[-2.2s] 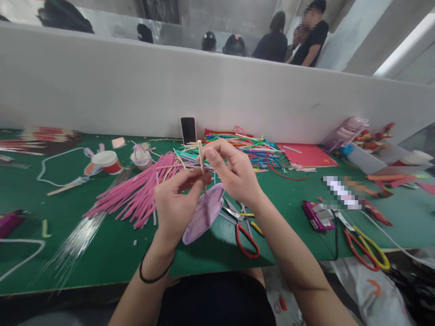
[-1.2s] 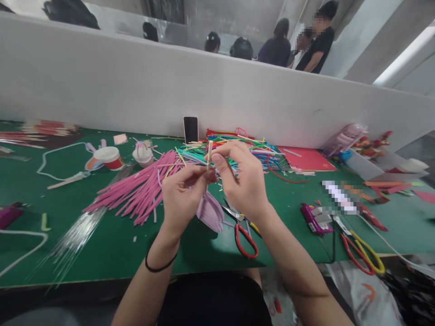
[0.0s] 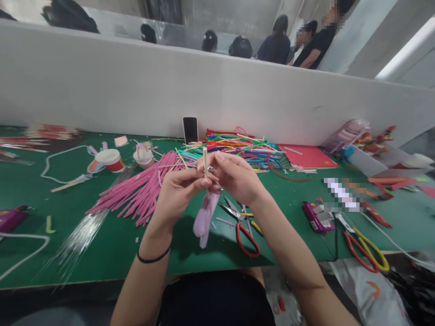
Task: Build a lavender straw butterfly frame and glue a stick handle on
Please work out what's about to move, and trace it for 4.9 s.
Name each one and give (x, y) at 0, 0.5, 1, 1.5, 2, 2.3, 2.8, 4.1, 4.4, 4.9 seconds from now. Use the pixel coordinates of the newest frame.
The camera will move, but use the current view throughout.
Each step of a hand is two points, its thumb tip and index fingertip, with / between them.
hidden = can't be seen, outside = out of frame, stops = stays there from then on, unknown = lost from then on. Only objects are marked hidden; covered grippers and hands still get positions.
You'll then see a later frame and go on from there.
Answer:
lavender butterfly frame with stick handle: (205, 218) (212, 213) (215, 215) (216, 215) (218, 216) (217, 213) (212, 212) (180, 239) (181, 239) (181, 235)
left hand: (213, 180)/(214, 181) (216, 175)/(218, 170) (210, 172)/(212, 168) (209, 172)/(214, 166) (209, 170)/(216, 170) (211, 170)/(213, 169) (215, 168)/(218, 168) (237, 206)/(240, 204) stops
right hand: (212, 155)/(201, 173) (211, 165)/(211, 163) (211, 165)/(209, 165) (213, 165)/(208, 167) (215, 162)/(210, 166) (220, 164)/(210, 164) (247, 232)/(250, 224) (243, 200)/(237, 194) (240, 203)/(236, 193) (241, 200)/(237, 201)

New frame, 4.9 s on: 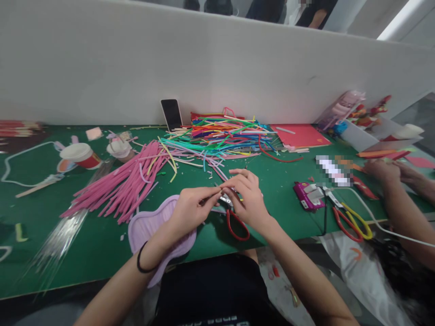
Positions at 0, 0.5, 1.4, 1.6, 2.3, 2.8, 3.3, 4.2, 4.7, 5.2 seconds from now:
lavender butterfly frame with stick handle: (160, 234) (164, 234) (162, 236) (163, 235) (161, 233) (162, 234) (168, 244) (153, 246) (194, 185) (192, 197)
left hand: (221, 196)/(226, 194) (227, 200)/(230, 201) (227, 202)/(228, 202) (227, 201)/(230, 199) (225, 203)/(230, 202) (227, 207)/(229, 209) (197, 195)/(201, 187) (140, 214)/(142, 205) (117, 206)/(143, 201) (189, 225)/(170, 205)
right hand: (226, 189)/(222, 191) (227, 199)/(226, 196) (230, 200)/(227, 197) (232, 197)/(228, 197) (231, 199)/(229, 201) (233, 201)/(229, 205) (234, 208)/(231, 207) (201, 235)/(204, 243) (225, 204)/(223, 213) (218, 209)/(213, 216)

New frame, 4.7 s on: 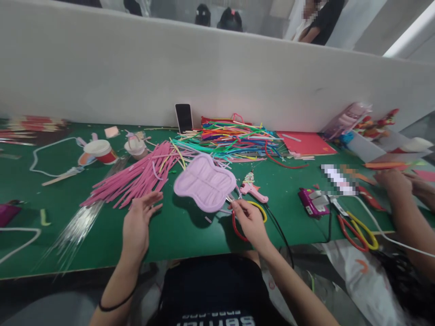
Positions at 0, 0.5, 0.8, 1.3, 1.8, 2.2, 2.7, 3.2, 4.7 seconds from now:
lavender butterfly frame with stick handle: (205, 183) (203, 194) (196, 198) (202, 190) (204, 191) (206, 191) (209, 191) (205, 187) (199, 192)
left hand: (136, 197)/(156, 195) (199, 220)/(181, 200) (207, 213)/(210, 194) (197, 212)/(213, 191) (196, 210)/(214, 190) (199, 205)/(216, 189) (207, 198)/(210, 186) (202, 191)/(207, 182) (222, 200)/(224, 195)
right hand: (233, 203)/(230, 211) (227, 207)/(221, 213) (220, 215)/(217, 216) (225, 212)/(220, 209) (227, 210)/(222, 206) (227, 206)/(225, 209) (225, 200)/(223, 194) (221, 195)/(218, 186) (240, 202)/(230, 205)

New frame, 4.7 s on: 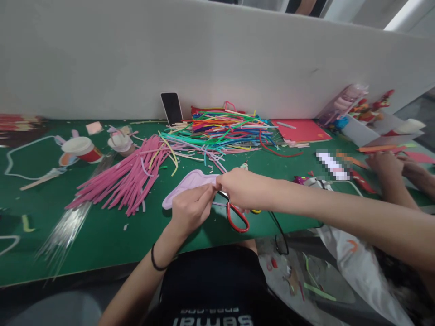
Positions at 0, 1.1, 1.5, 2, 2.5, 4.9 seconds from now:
lavender butterfly frame with stick handle: (190, 187) (195, 184) (193, 186) (194, 183) (194, 189) (193, 207)
left hand: (214, 195)/(216, 190) (203, 171)/(200, 164) (197, 170)/(200, 165) (200, 172)/(197, 162) (199, 173)/(198, 170) (166, 168)/(180, 173)
right hand: (233, 196)/(223, 199) (201, 161)/(200, 161) (196, 158)/(198, 165) (193, 153)/(196, 160) (193, 159)/(197, 167) (217, 170)/(218, 173)

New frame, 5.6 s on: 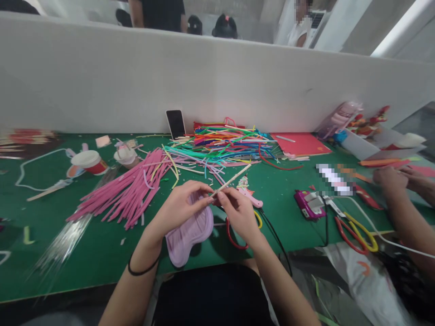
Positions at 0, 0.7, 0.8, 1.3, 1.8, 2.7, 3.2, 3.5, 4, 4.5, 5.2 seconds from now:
lavender butterfly frame with stick handle: (190, 229) (187, 225) (186, 222) (161, 192) (177, 185) (194, 162) (196, 156) (192, 159) (192, 161) (179, 162) (185, 170)
left hand: (212, 199)/(213, 193) (205, 236)/(202, 200) (199, 235)/(202, 202) (167, 205)/(185, 190) (177, 203)/(193, 200) (201, 176)/(196, 166) (212, 187)/(204, 171) (208, 190)/(202, 176) (205, 187)/(200, 174) (187, 180)/(188, 173) (187, 181)/(187, 177)
right hand: (218, 194)/(214, 197) (226, 186)/(222, 187) (225, 186)/(222, 187) (229, 197)/(226, 173) (204, 211)/(203, 225) (207, 207)/(200, 205) (212, 205)/(204, 203) (208, 207)/(200, 205) (202, 200)/(197, 199) (198, 191)/(194, 199) (219, 199)/(212, 202)

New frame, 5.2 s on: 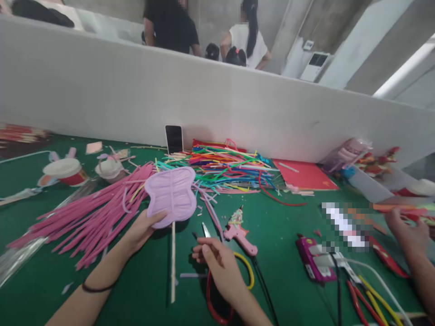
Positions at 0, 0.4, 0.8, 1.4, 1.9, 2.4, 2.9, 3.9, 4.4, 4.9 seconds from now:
lavender butterfly frame with stick handle: (171, 195) (159, 196) (170, 199) (174, 204) (180, 214) (177, 213) (186, 204) (222, 253) (171, 285) (172, 270)
left hand: (170, 209)/(173, 201) (152, 206)/(153, 205) (161, 212)/(171, 211) (154, 224)/(169, 213) (166, 232)/(168, 227) (161, 227)/(158, 234) (134, 209)/(147, 221) (149, 175)/(150, 174) (187, 224)/(187, 223) (192, 184)/(193, 174)
right hand: (204, 242)/(197, 240) (214, 246)/(207, 243) (228, 249)/(223, 241) (237, 239)/(241, 226) (234, 233)/(241, 222) (220, 226)/(227, 201) (206, 188)/(206, 187) (254, 229)/(248, 228) (206, 226)/(206, 219) (226, 160)/(219, 147)

